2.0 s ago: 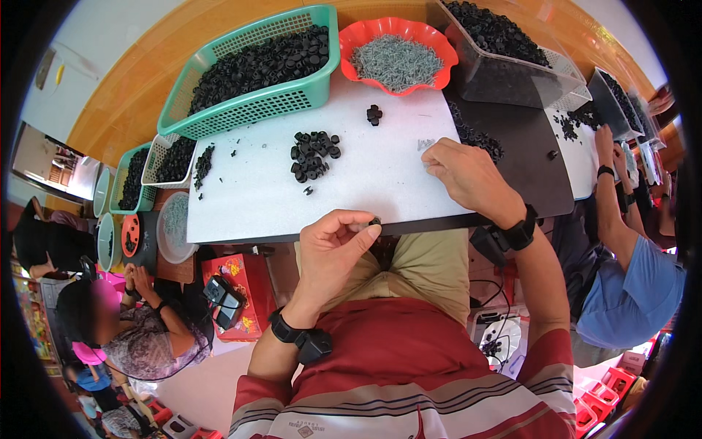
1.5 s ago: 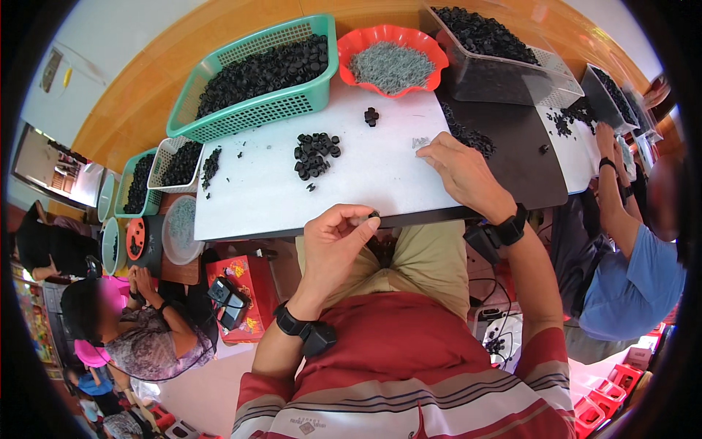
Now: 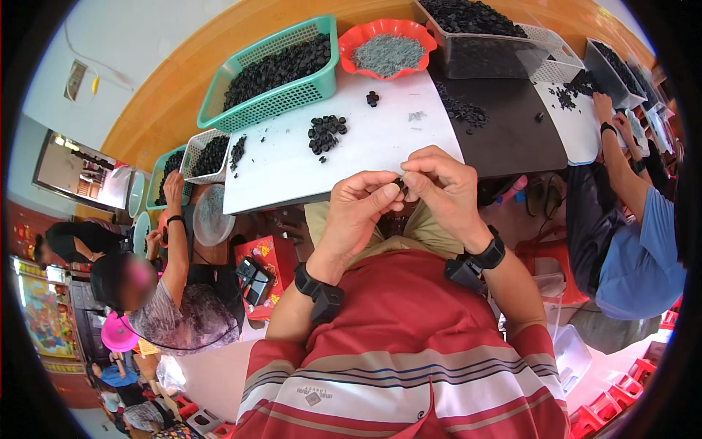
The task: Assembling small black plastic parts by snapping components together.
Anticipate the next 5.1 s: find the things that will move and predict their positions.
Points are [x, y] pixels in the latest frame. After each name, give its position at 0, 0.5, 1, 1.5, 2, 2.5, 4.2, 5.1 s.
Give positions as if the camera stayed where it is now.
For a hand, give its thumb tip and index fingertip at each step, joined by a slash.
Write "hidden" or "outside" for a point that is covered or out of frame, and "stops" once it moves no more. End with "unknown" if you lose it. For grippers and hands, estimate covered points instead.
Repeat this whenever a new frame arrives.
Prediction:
small black plastic wheel: [399, 183] [402, 179] [406, 184] [409, 187] [402, 187] [399, 182] [401, 182] [407, 167]
thin metal axle pin: [404, 179] [407, 175] [411, 184] hidden hidden hidden hidden [399, 165]
left hand: [388, 187]/[394, 175] [392, 183]/[399, 173] [395, 187]/[399, 177] [398, 189]/[402, 185] [391, 186]/[394, 179] [386, 181]/[395, 173] [389, 176]/[394, 176] [314, 159]/[308, 152]
right hand: [409, 176]/[402, 169] [412, 180]/[406, 173] [410, 193]/[411, 178] [410, 197]/[410, 178] [404, 197]/[400, 175] [404, 189]/[402, 177] [401, 187]/[403, 173] [402, 175]/[408, 160]

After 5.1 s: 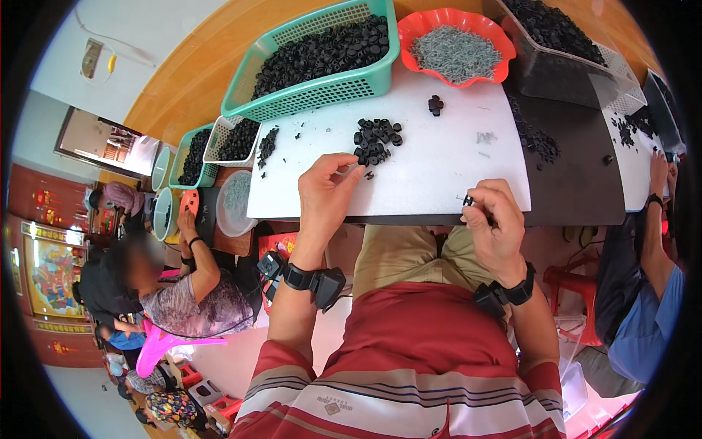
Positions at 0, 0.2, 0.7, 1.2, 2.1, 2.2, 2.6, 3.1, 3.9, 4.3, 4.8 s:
small black plastic wheel: [468, 201] [470, 201] [471, 202] [471, 200] [471, 201] [471, 200] [473, 200] [475, 198] [450, 212] [425, 223] [427, 223]
thin metal axle pin: [460, 198] [461, 197] [462, 199] [463, 197] [463, 197] [463, 197] [464, 196] [468, 194] [441, 209] [416, 218] hidden
small black plastic wheel: hidden hidden [361, 162] [359, 164] [360, 163] [362, 164] [349, 163] [364, 186] [390, 201] [406, 211] [414, 217]
left hand: [357, 169]/[351, 158] [365, 170]/[358, 157] [363, 169]/[360, 155] [358, 173]/[362, 153] [357, 172]/[360, 159] [356, 170]/[359, 158] [349, 173]/[349, 161] [360, 197]/[358, 178] [375, 205]/[385, 185] [388, 212]/[401, 193] [398, 221]/[410, 202]
right hand: [461, 209]/[470, 194] [463, 208]/[471, 195] [465, 209]/[473, 195] [465, 209]/[474, 194] [467, 208]/[474, 196] [467, 208]/[474, 196] [467, 208]/[474, 196] [471, 205]/[475, 193] [443, 223]/[452, 207] [420, 233]/[429, 215] [423, 230]/[429, 217]

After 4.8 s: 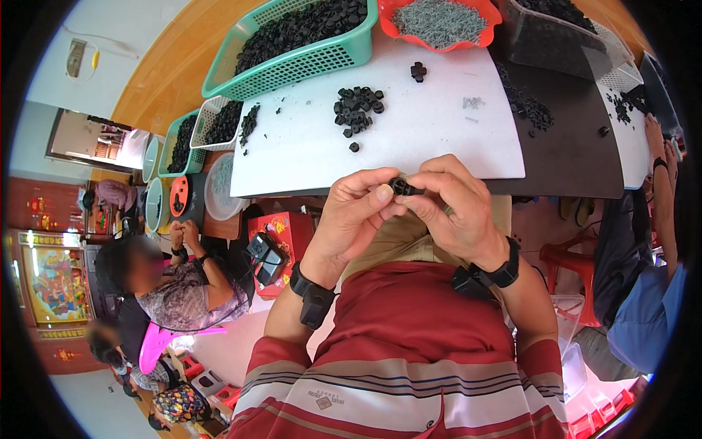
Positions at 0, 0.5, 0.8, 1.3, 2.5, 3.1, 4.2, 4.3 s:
small black plastic wheel: [411, 190] [416, 193] [418, 194] [422, 192] [428, 198] [431, 197] [441, 219] [441, 218]
small black plastic wheel: [398, 185] [406, 190] [408, 191] [413, 189] [422, 192] [425, 193] hidden hidden
left hand: [380, 189]/[393, 169] [392, 196]/[403, 176] [397, 198]/[404, 179] [404, 202]/[408, 176] [410, 199]/[419, 180] [418, 199]/[426, 182] [432, 219]/[442, 212] [432, 220]/[442, 213]
right hand: [407, 198]/[413, 183] [415, 202]/[420, 186] [419, 203]/[423, 187] [424, 200]/[426, 185] [431, 207]/[436, 191] [435, 207]/[437, 193] [439, 225]/[439, 211] [438, 226]/[437, 209]

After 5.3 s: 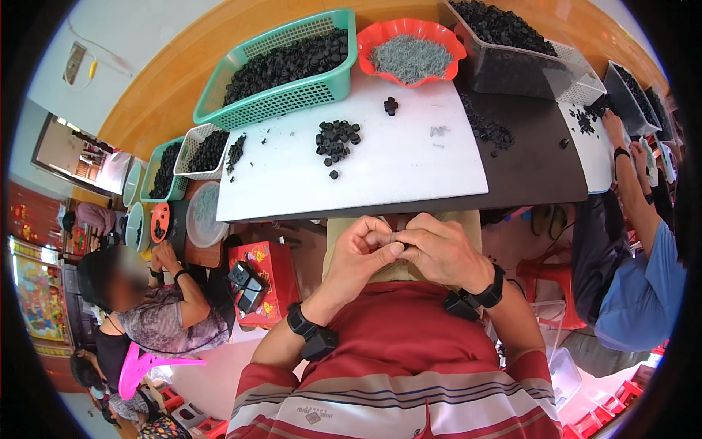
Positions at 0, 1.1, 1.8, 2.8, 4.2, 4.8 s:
small black plastic wheel: hidden [408, 240] [406, 220] [343, 67] hidden hidden
small black plastic wheel: hidden [402, 238] [400, 219] [338, 67] hidden hidden
left hand: [397, 247]/[389, 232] [398, 238]/[396, 233] [373, 230]/[371, 227] [372, 226]/[372, 221] [369, 234]/[366, 231] [368, 233]/[365, 231]
right hand: [402, 254]/[398, 236] [404, 249]/[405, 232] [405, 229]/[403, 210] [341, 80]/[340, 60] [361, 162]/[362, 159] [367, 162]/[365, 155]

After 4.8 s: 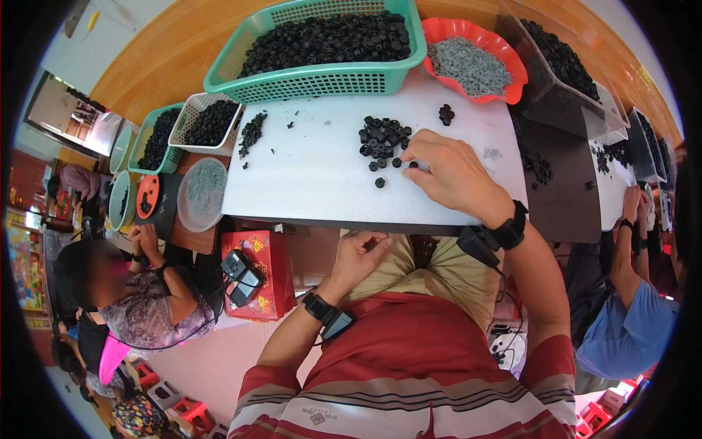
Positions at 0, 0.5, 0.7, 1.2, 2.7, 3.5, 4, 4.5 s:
small black plastic wheel: [414, 165] [398, 163] [397, 162] [413, 165] [414, 168] [436, 204] [451, 230] [460, 240]
left hand: [389, 241]/[385, 237] [388, 240]/[384, 237] [388, 241]/[383, 237] [386, 240]/[382, 235] [373, 187]/[367, 180] [439, 222]/[436, 224] [442, 234]/[448, 223] [455, 247]/[454, 239]
right hand: [412, 172]/[410, 163] [406, 171]/[404, 164] [410, 163]/[408, 157] [431, 157]/[426, 148] [416, 177]/[418, 169] [448, 239]/[451, 223] [492, 179]/[491, 170] [490, 170]/[487, 167]

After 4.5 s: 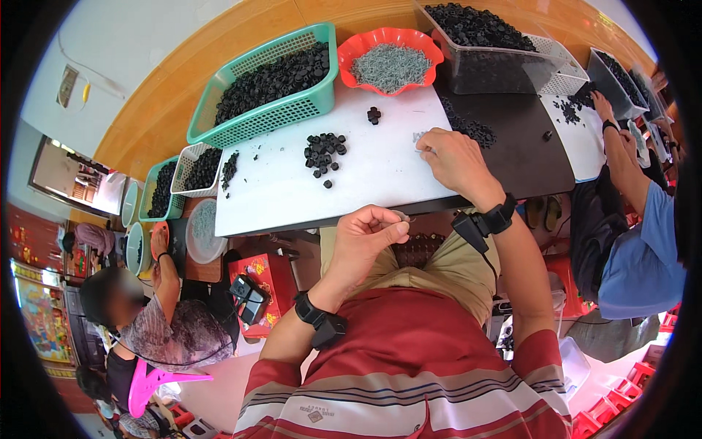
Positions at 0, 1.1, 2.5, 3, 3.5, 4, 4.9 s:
small black plastic wheel: [405, 218] hidden [386, 189] [395, 189] [402, 192] [406, 193] [400, 185]
thin metal axle pin: hidden hidden [394, 187] [398, 186] [403, 189] [408, 191] [401, 186]
left hand: [399, 226]/[397, 219] [385, 185]/[384, 187] [370, 184]/[383, 177] [383, 194]/[389, 180] [390, 196]/[396, 187] [393, 193]/[398, 189] [386, 185]/[393, 177]
right hand: [427, 151]/[425, 150] [403, 194]/[397, 184] [396, 191]/[397, 184] [404, 192]/[404, 185] [411, 195]/[405, 183] [404, 208]/[405, 181] [404, 194]/[406, 179]

